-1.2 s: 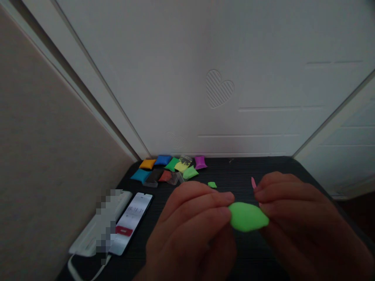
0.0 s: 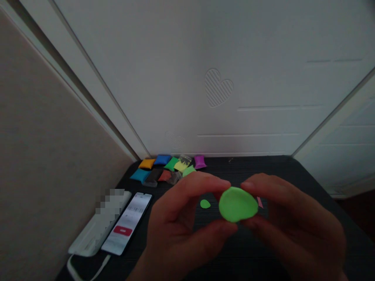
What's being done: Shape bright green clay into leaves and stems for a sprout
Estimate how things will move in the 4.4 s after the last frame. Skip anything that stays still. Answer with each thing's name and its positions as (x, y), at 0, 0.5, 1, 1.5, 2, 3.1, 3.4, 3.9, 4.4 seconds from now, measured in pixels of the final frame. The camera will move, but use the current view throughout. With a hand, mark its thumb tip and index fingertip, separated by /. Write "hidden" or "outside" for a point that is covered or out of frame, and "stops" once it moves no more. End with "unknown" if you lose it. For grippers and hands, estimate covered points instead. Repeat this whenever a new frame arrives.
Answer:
green clay leaf: (238, 205) (242, 209) (241, 199) (230, 184) (221, 203) stops
green clay leaf: (205, 204) (205, 204) (205, 204) (205, 204) (205, 204) (201, 214) stops
left hand: (230, 221)/(228, 186) (235, 226)/(235, 192) (223, 206)/(230, 183) (216, 185)/(221, 180) (203, 199)/(204, 193) (206, 211)/(208, 203) (206, 211)/(208, 203) (207, 210)/(211, 202) (207, 209)/(211, 201)
right hand: (246, 222)/(250, 188) (245, 223)/(248, 194) (240, 214)/(243, 186) (231, 188)/(229, 174) (222, 201)/(222, 198) (221, 210)/(219, 202) (222, 209)/(220, 201) (222, 208)/(215, 197) (222, 208)/(214, 196)

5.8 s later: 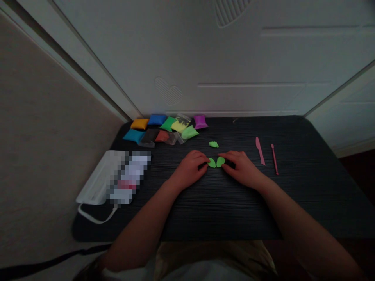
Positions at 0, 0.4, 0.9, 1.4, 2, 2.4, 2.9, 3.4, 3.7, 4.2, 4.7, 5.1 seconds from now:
left hand: (207, 165)/(212, 163) (208, 166)/(212, 163) (212, 166)/(214, 164) (214, 169)/(217, 168) (212, 161)/(213, 156) (212, 165)/(213, 157) (211, 165)/(214, 164) (215, 172)/(218, 168) (216, 173)/(218, 168) (216, 171)/(218, 168) (211, 162)/(212, 156) (211, 163)/(212, 158)

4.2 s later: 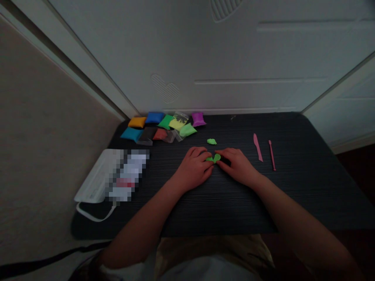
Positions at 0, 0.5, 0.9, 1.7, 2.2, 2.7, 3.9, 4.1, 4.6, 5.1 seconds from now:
left hand: (213, 167)/(215, 165) (209, 159)/(209, 153) (209, 159)/(210, 154) (210, 161)/(214, 158) (209, 160)/(211, 157) (211, 162)/(213, 155) (211, 163)/(211, 145) (204, 154)/(204, 143) (203, 156)/(205, 154) (206, 157)/(207, 153)
right hand: (219, 162)/(214, 153) (218, 163)/(214, 153) (219, 162)/(214, 152) (218, 163)/(211, 155) (221, 161)/(214, 152) (220, 163)/(212, 155) (219, 164)/(211, 155) (218, 163)/(213, 151) (221, 162)/(215, 156) (219, 162)/(217, 160)

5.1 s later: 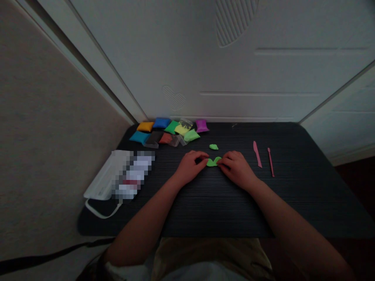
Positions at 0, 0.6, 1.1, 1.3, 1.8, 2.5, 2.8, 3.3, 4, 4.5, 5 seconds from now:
green clay leaf: (217, 161) (215, 160) (215, 159) (216, 158) (216, 158) (206, 156) stops
green clay leaf: (210, 163) (207, 162) (207, 163) (208, 162) (208, 162) (202, 162) stops
small green clay lump: (214, 147) (214, 147) (214, 147) (214, 147) (214, 147) (215, 147) (220, 148) (225, 150) (233, 142) (229, 145) (229, 147)
left hand: (208, 161)/(209, 157) (211, 163)/(212, 159) (212, 162)/(212, 161) (213, 162)/(213, 162) (213, 161)/(213, 161) (202, 157)/(203, 157) (207, 151)/(208, 146) (224, 145)/(222, 147) (231, 140)/(229, 139) (225, 143)/(224, 144) (224, 146)/(224, 146)
right hand: (220, 165)/(218, 164) (221, 166)/(216, 164) (219, 163)/(219, 161) (218, 162)/(218, 165) (217, 162)/(217, 163) (214, 149)/(214, 147) (220, 149)/(218, 148) (229, 152)/(227, 153) (235, 144)/(231, 139) (228, 146)/(224, 144) (226, 148)/(224, 147)

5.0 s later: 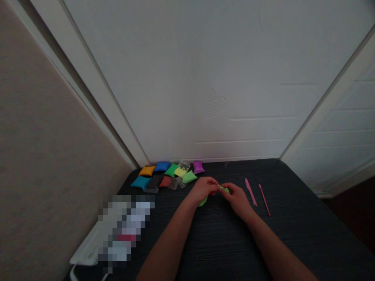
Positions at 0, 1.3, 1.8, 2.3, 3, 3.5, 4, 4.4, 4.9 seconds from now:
green clay leaf: (206, 199) (206, 199) (206, 199) (206, 199) (209, 188) (208, 174) (208, 172) (212, 174) (212, 174)
green clay leaf: (202, 204) (202, 204) (202, 204) (202, 204) (205, 196) (204, 184) (212, 187) (220, 191) (215, 187)
small green clay lump: (224, 189) (208, 189) (208, 189) (208, 189) (208, 189) (208, 189) hidden hidden hidden
left hand: (220, 187)/(220, 187) (211, 183)/(211, 184) (207, 182)/(208, 183) (206, 187)/(205, 187) (210, 188)/(207, 187) (208, 174)/(207, 171) (209, 175)/(202, 167) (208, 181)/(210, 178) (208, 183)/(210, 176)
right hand: (221, 190)/(220, 189) (230, 183)/(228, 176) (228, 184)/(227, 181) (228, 184)/(229, 189) (220, 190)/(222, 192) (219, 195)/(215, 189) (215, 174)/(212, 174) (219, 177)/(217, 177) (219, 183)/(217, 175)

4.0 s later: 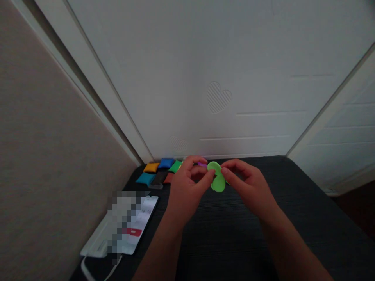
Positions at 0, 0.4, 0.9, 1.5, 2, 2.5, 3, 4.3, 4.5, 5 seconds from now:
green clay leaf: (214, 169) (219, 170) (219, 171) (225, 184) (227, 183) (225, 182) (228, 190) (226, 189) (228, 188) (227, 185)
green clay leaf: (219, 184) (227, 185) (222, 181) hidden hidden hidden hidden hidden hidden hidden
left hand: (216, 172)/(208, 164) (215, 177)/(217, 174) (215, 180)/(217, 172) (219, 186)/(222, 178) (220, 188)/(224, 178) (217, 185)/(223, 177) (219, 190)/(224, 183) (220, 188)/(224, 179) (221, 189)/(224, 182) (220, 190)/(224, 187)
right hand: (222, 171)/(219, 171) (227, 173)/(225, 174) (227, 180)/(224, 172) (232, 189)/(231, 178) (233, 190)/(230, 180) (231, 190)/(230, 179) (233, 193)/(230, 184) (236, 194)/(237, 186) (237, 194)/(239, 185) (234, 194)/(234, 182)

